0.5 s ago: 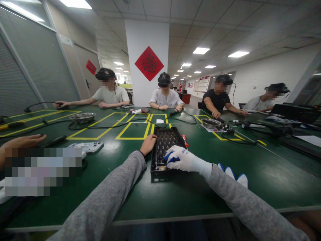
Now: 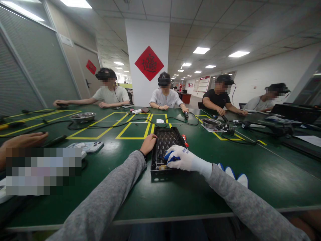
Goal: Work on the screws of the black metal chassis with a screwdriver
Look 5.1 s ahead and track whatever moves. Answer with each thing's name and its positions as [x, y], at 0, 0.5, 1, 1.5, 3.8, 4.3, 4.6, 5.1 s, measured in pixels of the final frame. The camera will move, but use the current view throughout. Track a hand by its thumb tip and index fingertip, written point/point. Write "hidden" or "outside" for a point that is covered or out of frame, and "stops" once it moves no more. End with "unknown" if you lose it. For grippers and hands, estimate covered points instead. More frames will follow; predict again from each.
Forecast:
right hand: [169, 167]/[168, 165] [169, 167]/[168, 165] [169, 168]/[168, 165] [169, 168]/[168, 165] [172, 151]/[166, 149] [173, 149]/[167, 146] [187, 128]/[185, 126] [185, 135]/[186, 134]

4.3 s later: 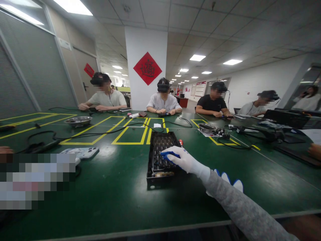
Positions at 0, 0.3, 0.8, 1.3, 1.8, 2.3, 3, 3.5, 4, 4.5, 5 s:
right hand: [169, 157]/[163, 154] [183, 135]/[182, 133] [182, 141]/[183, 140] [182, 144]/[185, 142] [182, 145]/[186, 145] [185, 141]/[186, 142] [164, 151]/[165, 145] [163, 149]/[167, 150] [163, 148]/[165, 149] [165, 147]/[165, 147] [165, 145]/[164, 145]

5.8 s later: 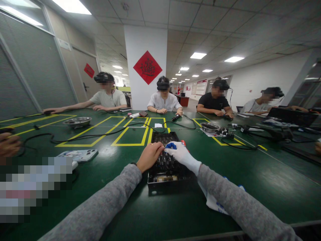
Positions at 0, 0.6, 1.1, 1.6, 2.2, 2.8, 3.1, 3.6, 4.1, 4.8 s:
left hand: [164, 147]/[163, 152] [166, 158]/[163, 157] [165, 150]/[165, 151] [163, 147]/[163, 149] [164, 147]/[161, 152] [162, 146]/[161, 151] [163, 146]/[162, 150] [162, 145]/[161, 149] [153, 147]/[149, 152] [152, 147]/[149, 151]
right hand: [166, 149]/[167, 151] [169, 148]/[169, 149] [169, 147]/[169, 147] [167, 149]/[166, 149] [168, 149]/[168, 149] [166, 151]/[167, 150] [168, 146]/[166, 145] [166, 147]/[168, 150] [159, 174]/[159, 174] [158, 176]/[159, 174]

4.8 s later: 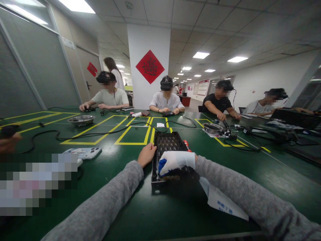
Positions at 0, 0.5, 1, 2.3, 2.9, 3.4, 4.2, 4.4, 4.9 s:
red and black screwdriver: [187, 146] [187, 146] [193, 135] [179, 139] [181, 139] stops
left hand: [156, 147]/[153, 151] [155, 147]/[153, 151] [157, 145]/[155, 149] [169, 164]/[169, 167] [169, 163]/[169, 166] [169, 162]/[169, 167] [170, 164]/[168, 165] [169, 162]/[169, 167] [169, 162]/[169, 168]
right hand: [162, 176]/[163, 174] [184, 145]/[187, 144] [187, 134]/[190, 140] [176, 140]/[169, 141] stops

